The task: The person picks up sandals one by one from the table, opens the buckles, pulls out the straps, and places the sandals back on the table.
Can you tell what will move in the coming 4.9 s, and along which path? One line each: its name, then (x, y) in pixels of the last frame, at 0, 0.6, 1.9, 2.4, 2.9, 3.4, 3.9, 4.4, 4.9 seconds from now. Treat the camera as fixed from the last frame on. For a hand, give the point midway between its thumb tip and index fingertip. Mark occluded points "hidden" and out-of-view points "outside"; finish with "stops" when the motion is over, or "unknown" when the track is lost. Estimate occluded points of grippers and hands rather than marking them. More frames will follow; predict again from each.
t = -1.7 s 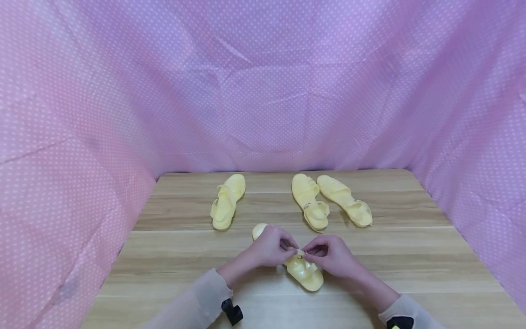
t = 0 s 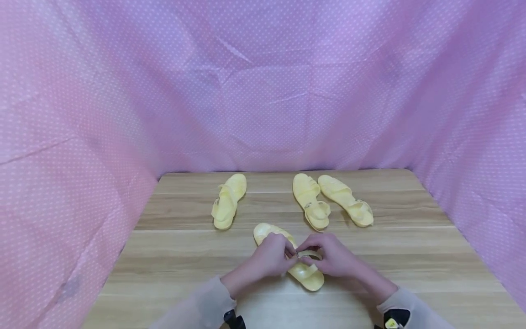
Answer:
left hand: (296, 260) (294, 257) (297, 253) stops

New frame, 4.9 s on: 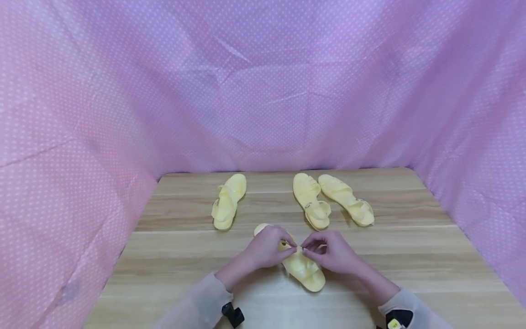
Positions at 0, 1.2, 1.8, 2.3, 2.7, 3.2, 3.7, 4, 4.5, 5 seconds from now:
yellow sandal: (290, 259) (290, 258) (291, 256) (280, 232) (271, 199) (265, 197) (266, 197) (268, 201) stops
left hand: (295, 251) (293, 251) (270, 226) (267, 203) (267, 173) (263, 174) (268, 177) (288, 170) (308, 178) (300, 186)
right hand: (301, 255) (303, 254) (304, 273) (287, 253) (269, 218) (264, 215) (266, 213) (284, 200) (313, 204) (315, 213)

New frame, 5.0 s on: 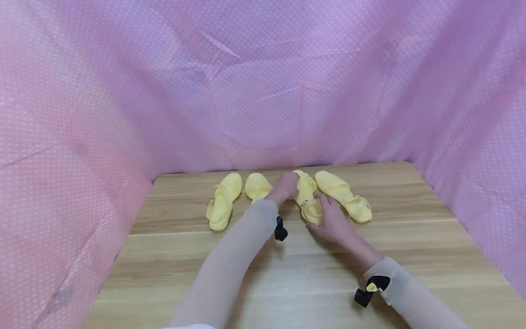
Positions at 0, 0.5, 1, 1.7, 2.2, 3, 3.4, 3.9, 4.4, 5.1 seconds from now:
yellow sandal: (307, 197) (300, 194) (286, 215) (272, 257) (271, 264) (274, 262) stops
left hand: (296, 184) (288, 181) (270, 202) (254, 248) (256, 258) (282, 285) (281, 285) (282, 285) stops
right hand: (310, 211) (310, 209) (302, 234) (290, 277) (283, 286) (280, 275) (280, 277) (285, 278) stops

